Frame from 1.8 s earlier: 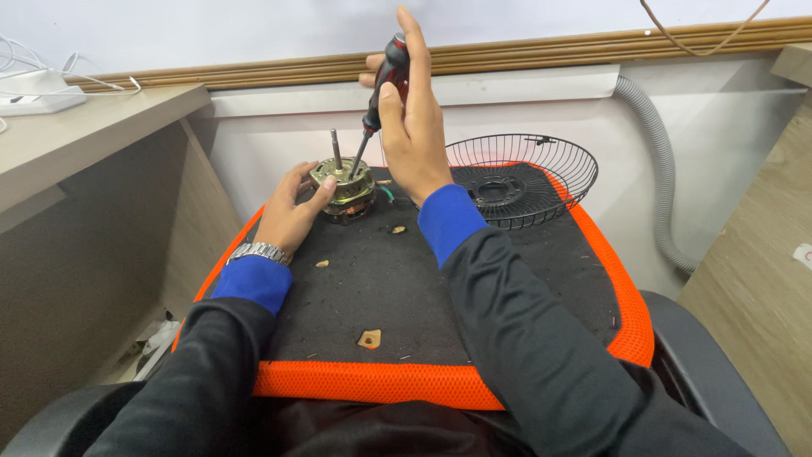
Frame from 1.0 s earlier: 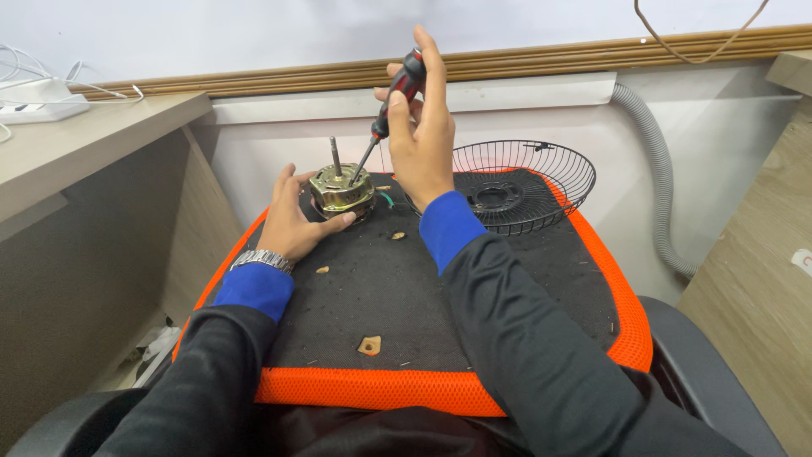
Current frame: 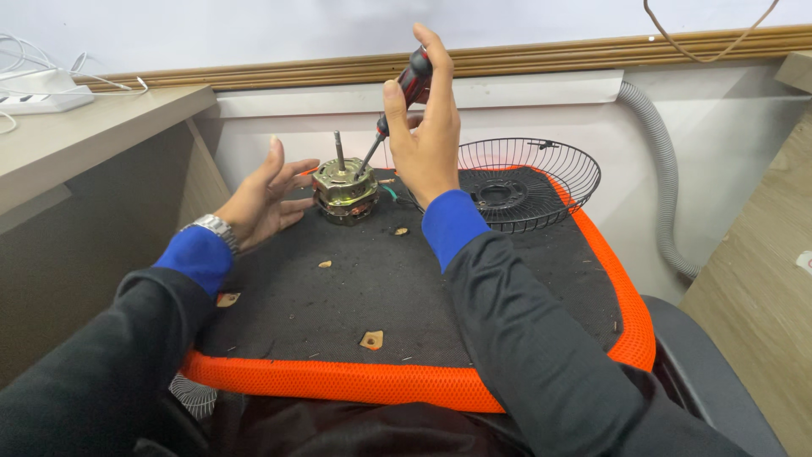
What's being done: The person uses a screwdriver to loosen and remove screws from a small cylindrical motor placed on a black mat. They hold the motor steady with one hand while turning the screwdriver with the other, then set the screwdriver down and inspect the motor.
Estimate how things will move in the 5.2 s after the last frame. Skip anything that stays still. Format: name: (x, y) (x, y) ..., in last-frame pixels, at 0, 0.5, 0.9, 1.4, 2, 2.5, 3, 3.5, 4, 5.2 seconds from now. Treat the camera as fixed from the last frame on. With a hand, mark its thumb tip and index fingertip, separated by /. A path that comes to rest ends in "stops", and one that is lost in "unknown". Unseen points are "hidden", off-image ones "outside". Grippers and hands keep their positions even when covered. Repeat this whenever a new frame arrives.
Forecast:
black and red screwdriver: (393, 110) (389, 108) (389, 106) (389, 107) (392, 107) (392, 107) (388, 109) (391, 102) (388, 100) (364, 110)
left hand: (273, 142)/(316, 163) (362, 205)/(309, 167) (361, 210)/(316, 168) (360, 215)/(315, 168) (359, 216)/(317, 172) (359, 217)/(317, 172) (360, 216)/(318, 170) (364, 222)/(309, 166) (358, 216)/(312, 171) (358, 218)/(311, 178)
right hand: (391, 89)/(421, 34) (401, 79)/(435, 22) (392, 80)/(430, 17) (382, 88)/(419, 26) (405, 79)/(427, 19) (406, 77)/(426, 18) (382, 91)/(409, 38) (397, 73)/(424, 11) (376, 84)/(408, 24) (358, 92)/(384, 32)

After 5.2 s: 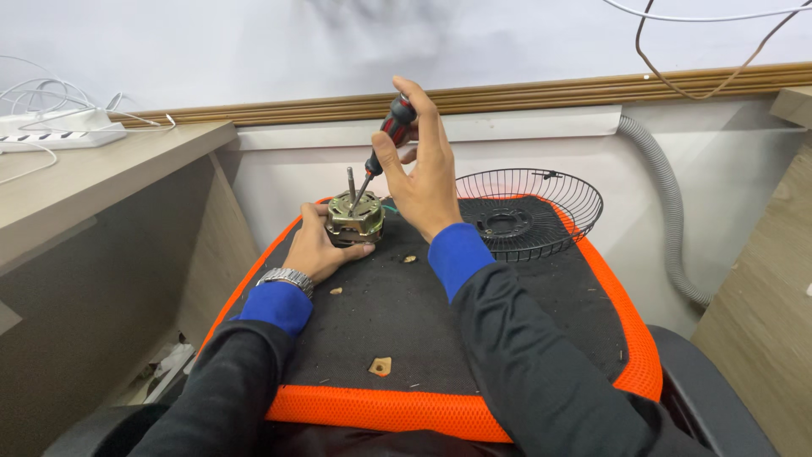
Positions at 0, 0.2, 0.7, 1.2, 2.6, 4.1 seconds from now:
black and red screwdriver: (381, 152) (387, 151) (371, 152) (365, 146) (381, 145) (383, 149)
right hand: (376, 136)/(400, 85) (388, 135)/(409, 78) (356, 125)/(372, 68) (361, 132)/(363, 52) (367, 129)/(384, 80) (373, 133)/(395, 79)

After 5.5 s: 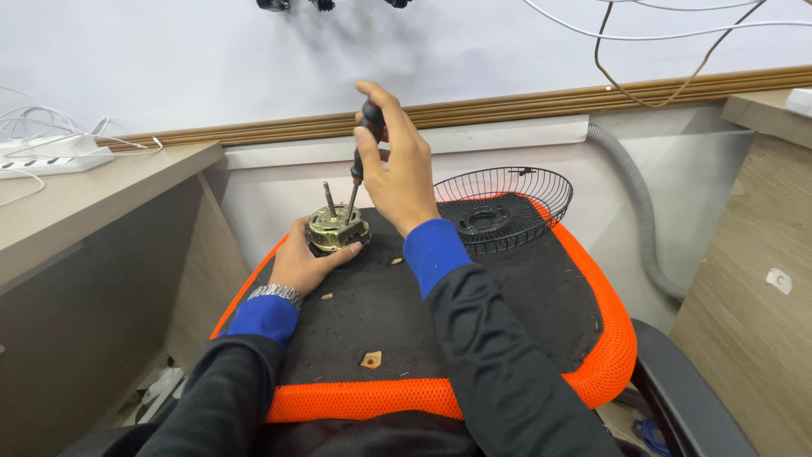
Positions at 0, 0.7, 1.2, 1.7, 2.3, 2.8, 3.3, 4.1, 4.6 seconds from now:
black and red screwdriver: (360, 163) (365, 136) (339, 153) (324, 125) (348, 138) (358, 143) (358, 157) stops
right hand: (357, 133)/(361, 87) (363, 127)/(369, 71) (327, 156)/(324, 87) (313, 139)/(314, 82) (333, 137)/(331, 81) (339, 125)/(353, 112) (362, 102)/(351, 104) (373, 79)/(348, 93) (372, 86)/(345, 106)

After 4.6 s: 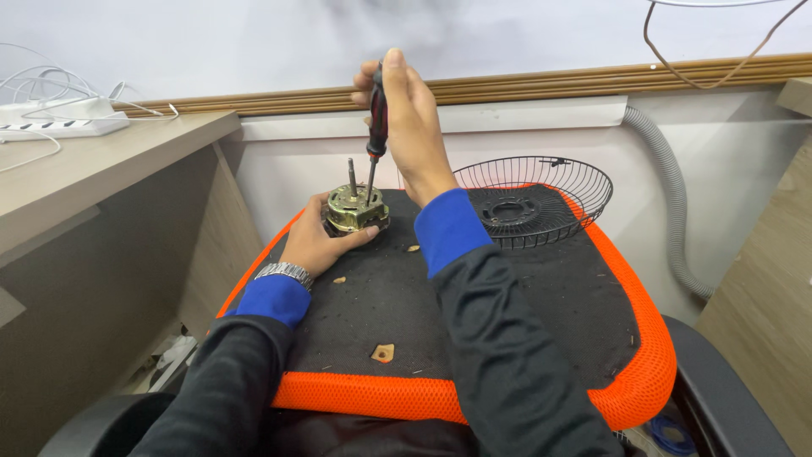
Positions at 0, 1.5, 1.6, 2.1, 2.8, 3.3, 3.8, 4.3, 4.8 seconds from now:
black and red screwdriver: (377, 135) (394, 140) (378, 130) (363, 126) (354, 128) (386, 139) (388, 140) (399, 143) (413, 147)
right hand: (397, 50)/(365, 74) (418, 79)/(397, 82) (401, 61)/(371, 78) (379, 29)/(335, 77) (355, 79)/(336, 85) (406, 92)/(377, 103) (386, 99)/(397, 99) (413, 118)/(403, 98) (423, 97)/(425, 96)

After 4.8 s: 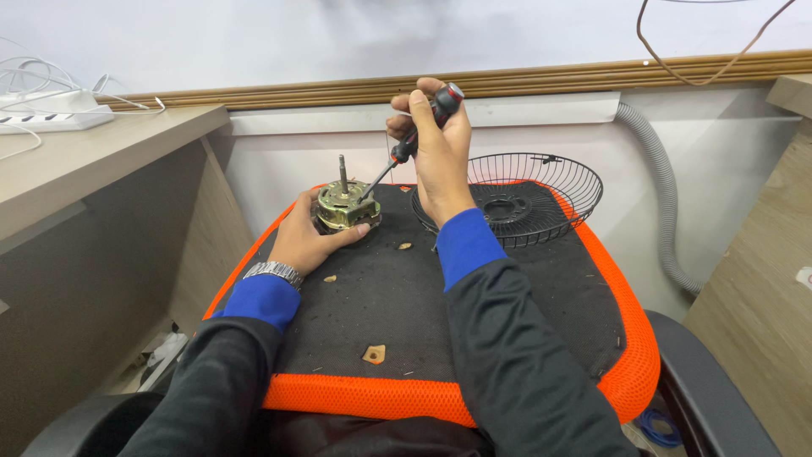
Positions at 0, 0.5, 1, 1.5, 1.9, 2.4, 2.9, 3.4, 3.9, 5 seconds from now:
right hand: (418, 92)/(420, 91) (425, 76)/(417, 100) (433, 71)/(418, 93) (435, 85)/(416, 85) (423, 80)/(418, 89) (436, 81)/(420, 94) (455, 79)/(434, 73) (442, 91)/(440, 86) (425, 92)/(437, 85) (401, 115)/(428, 101)

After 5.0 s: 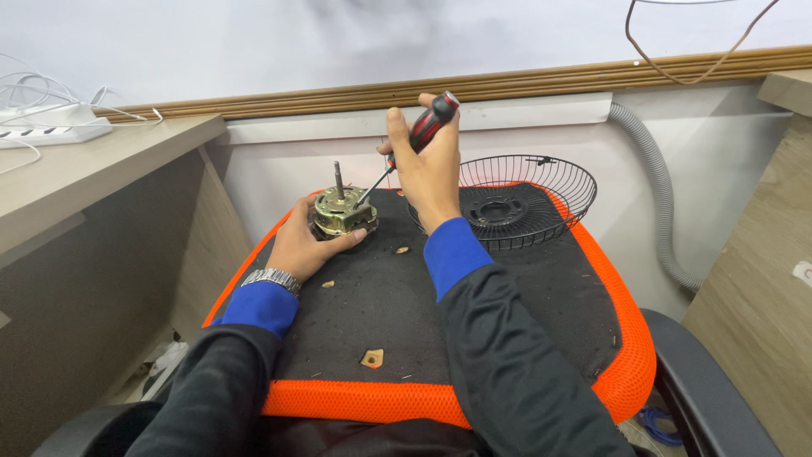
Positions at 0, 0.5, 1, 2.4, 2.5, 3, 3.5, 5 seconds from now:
left hand: (360, 237)/(324, 200) (360, 236)/(325, 198) (363, 235)/(320, 196) (359, 234)/(312, 179) (360, 233)/(327, 181) (358, 231)/(349, 201) (358, 232)/(350, 201) (362, 235)/(317, 196)
right hand: (394, 121)/(421, 106) (392, 117)/(427, 108) (405, 118)/(428, 114) (406, 125)/(441, 78) (390, 123)/(428, 76) (403, 103)/(440, 64) (417, 109)/(428, 103) (411, 111)/(423, 109)

